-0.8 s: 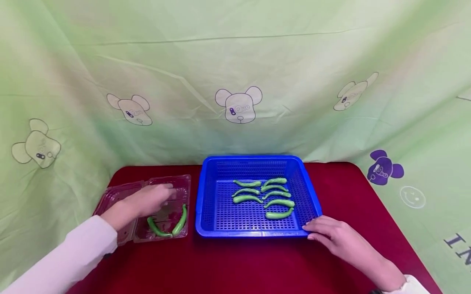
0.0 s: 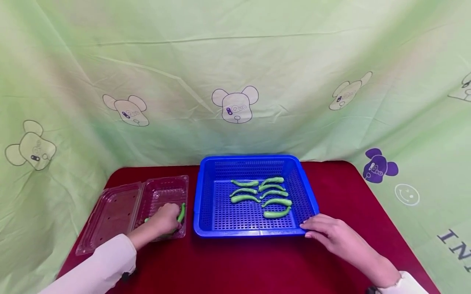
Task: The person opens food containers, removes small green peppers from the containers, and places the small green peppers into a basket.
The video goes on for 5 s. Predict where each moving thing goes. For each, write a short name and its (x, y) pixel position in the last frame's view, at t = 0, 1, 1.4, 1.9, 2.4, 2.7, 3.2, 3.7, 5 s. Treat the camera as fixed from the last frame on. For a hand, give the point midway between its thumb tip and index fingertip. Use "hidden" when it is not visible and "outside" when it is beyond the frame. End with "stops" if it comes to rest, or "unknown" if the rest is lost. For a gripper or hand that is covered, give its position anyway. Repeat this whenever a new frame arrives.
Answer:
small green pepper: (181, 214) (251, 190) (255, 198) (256, 206) (246, 208) (246, 208) (246, 208) (246, 208) hidden
small green pepper: (155, 230) (155, 230) (155, 230) (155, 230) (155, 230) (155, 230) (160, 233) hidden (259, 207)
left hand: (178, 223) (243, 190) (251, 200) (253, 205) (241, 198) (195, 187) (157, 231) unknown

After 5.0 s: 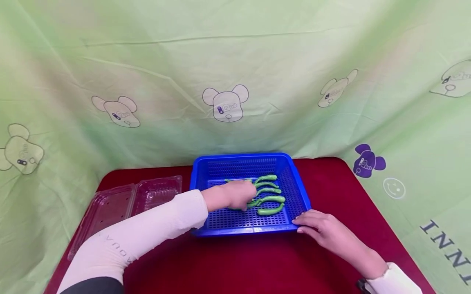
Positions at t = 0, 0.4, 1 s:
small green pepper: (252, 204) (251, 209) (250, 214)
left hand: (248, 205) (245, 214) (246, 220)

